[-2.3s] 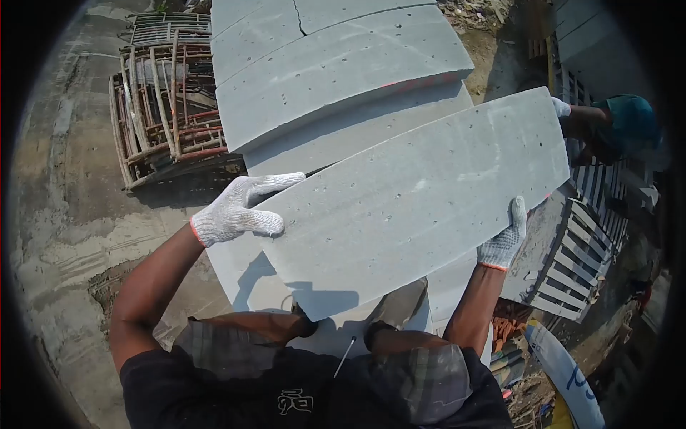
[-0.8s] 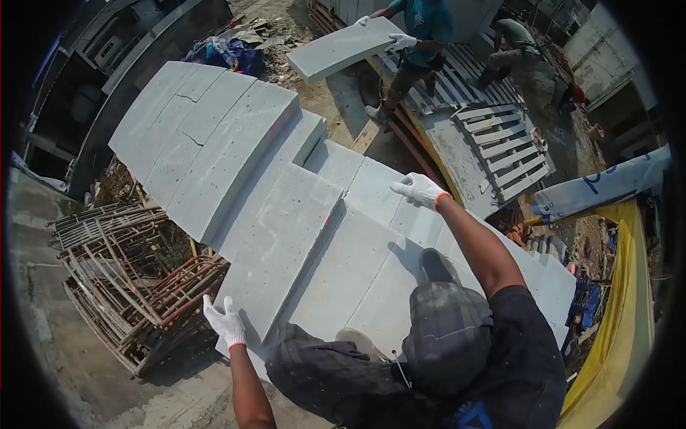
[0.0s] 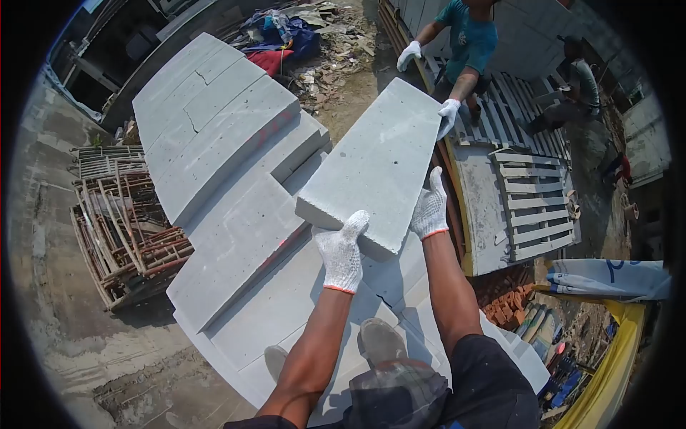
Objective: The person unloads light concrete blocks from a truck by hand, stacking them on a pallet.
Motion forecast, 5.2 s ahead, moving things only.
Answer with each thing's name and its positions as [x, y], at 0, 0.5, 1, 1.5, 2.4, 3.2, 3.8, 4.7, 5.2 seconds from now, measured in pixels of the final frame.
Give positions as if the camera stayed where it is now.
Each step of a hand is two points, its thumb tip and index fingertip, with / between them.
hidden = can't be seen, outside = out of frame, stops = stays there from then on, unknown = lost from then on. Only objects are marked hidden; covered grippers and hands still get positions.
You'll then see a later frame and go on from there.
long light concrete block: [375, 163] [286, 327] [261, 312] [266, 308] [273, 300] stops
long light concrete block: hidden hidden hidden hidden [557, 177] [535, 214] [340, 265] [225, 257] [219, 248]
long light concrete block: hidden hidden hidden hidden hidden hidden [545, 89] [545, 89] [505, 239]
left hand: [362, 220]/[339, 207] [239, 403]/[227, 375] [211, 346]/[210, 341] [216, 345]/[213, 337] [190, 325]/[185, 320] [500, 280]/[465, 245] [276, 307]/[278, 297] [168, 307]/[172, 298] [258, 304]/[249, 278]
right hand: [426, 163]/[409, 156] [377, 260]/[357, 261] [310, 290]/[314, 302] [321, 292]/[335, 301] [350, 264]/[353, 261] [537, 250]/[524, 244] [436, 248]/[422, 241] [265, 212]/[288, 199] [543, 258]/[548, 258]

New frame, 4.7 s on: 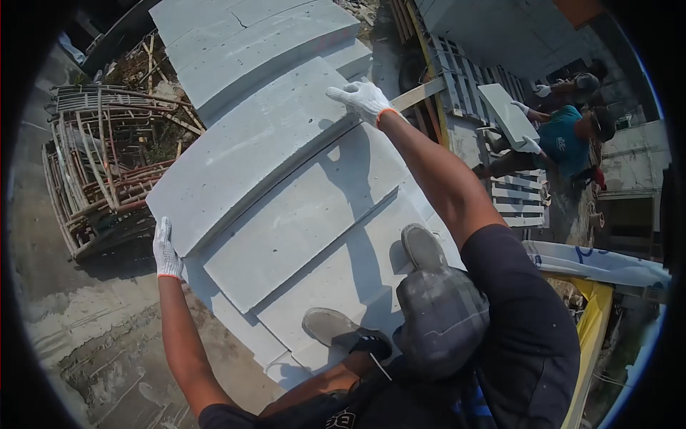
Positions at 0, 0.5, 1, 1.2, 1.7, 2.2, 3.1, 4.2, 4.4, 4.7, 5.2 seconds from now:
long light concrete block: [509, 116] [515, 178] [502, 205] [501, 203] [411, 235] [339, 275] [343, 275] [346, 270] stops
broken half concrete block: hidden hidden hidden hidden hidden hidden hidden [537, 124] [524, 171] [519, 184] [307, 257]
left hand: [165, 219]/[169, 211] [315, 193]/[310, 161] [476, 201]/[449, 199] [471, 192]/[446, 193] [314, 266]/[304, 272] [242, 319]/[239, 318] [242, 320]/[253, 320] [454, 186]/[437, 171] [503, 186]/[483, 176] [533, 190]/[503, 170] [282, 248]/[271, 225]
right hand: [333, 100]/[348, 99] [548, 191]/[548, 196] [517, 210]/[523, 203] [549, 205]/[536, 198] [474, 222]/[458, 218] [440, 191]/[438, 181] [407, 217]/[415, 217] [523, 212]/[506, 209] [560, 204]/[540, 192] [530, 238]/[517, 222] [362, 261]/[350, 265]

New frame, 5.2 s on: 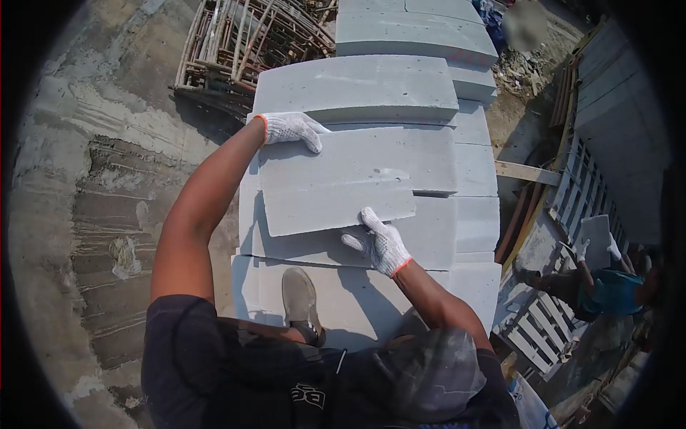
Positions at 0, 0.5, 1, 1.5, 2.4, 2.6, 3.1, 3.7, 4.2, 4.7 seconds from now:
long light concrete block: [354, 86] [354, 86] [354, 86] [354, 86] [354, 86] [354, 86] [357, 88] [361, 100] [367, 105] [368, 107]
broken half concrete block: [334, 184] [319, 162] [309, 157] [309, 157] [301, 154] [302, 152] [304, 171] stops
broken half concrete block: [596, 241] [596, 241] [599, 303] [533, 242] [404, 151] [405, 152] [409, 177] stops
left hand: [320, 151]/[328, 140] [304, 210]/[323, 167] [348, 214]/[377, 178] [305, 197]/[317, 154] [263, 163]/[261, 158] [261, 165]/[260, 158] [264, 113]/[267, 114] [257, 126]/[259, 126] [255, 132]/[261, 139] [283, 160]/[269, 124]
right hand: [368, 215]/[359, 216] [523, 279]/[517, 275] [587, 299]/[615, 307] [554, 268]/[548, 255] [454, 156]/[457, 165] [453, 158]/[459, 171] [439, 107]/[457, 108] [441, 120]/[459, 128] [444, 132]/[450, 136] [461, 159]/[483, 161]

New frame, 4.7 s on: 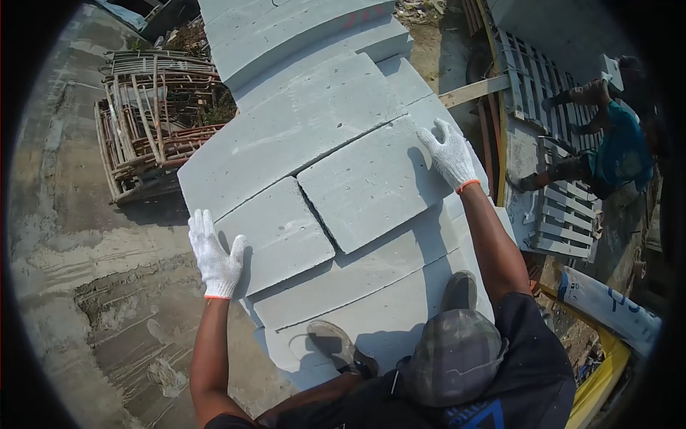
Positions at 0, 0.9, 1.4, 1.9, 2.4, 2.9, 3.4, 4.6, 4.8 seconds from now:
short squarish concrete block piece: [612, 73] [612, 73] [619, 267] [372, 387] [329, 353] stops
narrow concrete block piece: hidden hidden [602, 148] [602, 148] [602, 148] [602, 148] [616, 271] [430, 319] [430, 319]
left hand: [240, 238]/[205, 213] [486, 297]/[454, 259] [573, 291]/[527, 293] [346, 384]/[302, 351] [322, 356]/[296, 352] [346, 354]/[364, 348] [405, 365]/[393, 361] [297, 415]/[289, 396] [246, 401]/[231, 387]
right hand: [415, 135]/[437, 120] [548, 284]/[513, 287] [581, 311]/[564, 302] [430, 383]/[434, 375] [469, 391]/[483, 379] [622, 286]/[650, 271] [617, 295]/[632, 261] outside/[562, 410] outside

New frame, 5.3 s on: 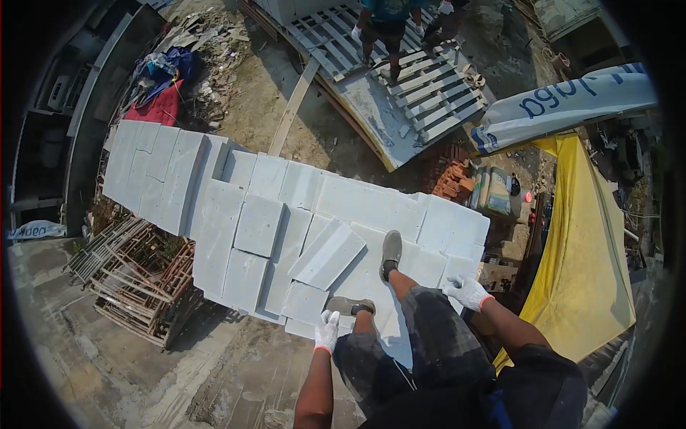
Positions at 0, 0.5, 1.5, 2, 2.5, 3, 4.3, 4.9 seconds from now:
left hand: [333, 315]/[330, 314] [377, 260]/[360, 253] [401, 242]/[381, 230] [389, 240]/[370, 235] [367, 292]/[350, 294] [400, 273]/[381, 270] [352, 222]/[339, 227] [390, 159]/[381, 150]
right hand: [446, 292]/[453, 281] [485, 235]/[486, 236] [457, 310]/[453, 311] [449, 302]/[447, 304] [467, 243]/[466, 244] [463, 245]/[462, 243] [450, 238]/[448, 240] [453, 224]/[457, 240]

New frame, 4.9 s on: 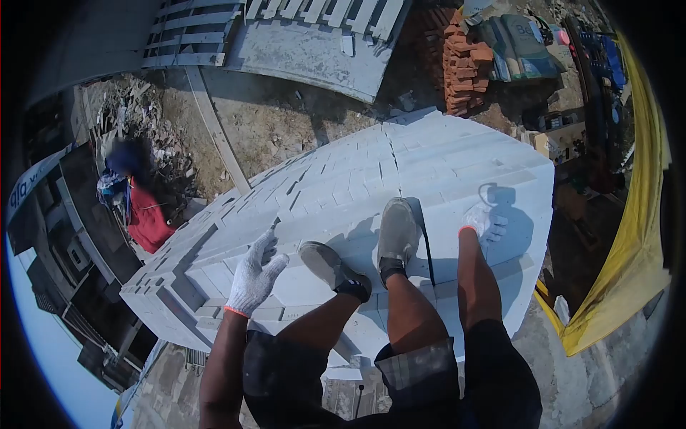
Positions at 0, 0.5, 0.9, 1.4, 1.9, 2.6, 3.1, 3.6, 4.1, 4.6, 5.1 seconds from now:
long wooden plank: [217, 131] [217, 131] [217, 131] [217, 131] [217, 131] [217, 131] [217, 131] [217, 131] [217, 131] [215, 124] [216, 146]
left hand: [283, 259]/[268, 234] [219, 96]/[204, 59] [204, 43]/[201, 20] outside [205, 23]/[205, 30] [219, 108]/[225, 112] [237, 134]/[234, 145] [219, 144]/[228, 146] [248, 131]/[244, 138] [245, 184]/[244, 185] [229, 174]/[229, 174]
right hand: [490, 198]/[505, 221] [476, 195]/[496, 222] [479, 205]/[499, 227] [480, 153]/[499, 168] outside [210, 32]/[219, 26] [215, 68]/[203, 59] [215, 64]/[203, 58] [213, 67]/[204, 61] [205, 98]/[206, 98] [201, 88]/[201, 89]

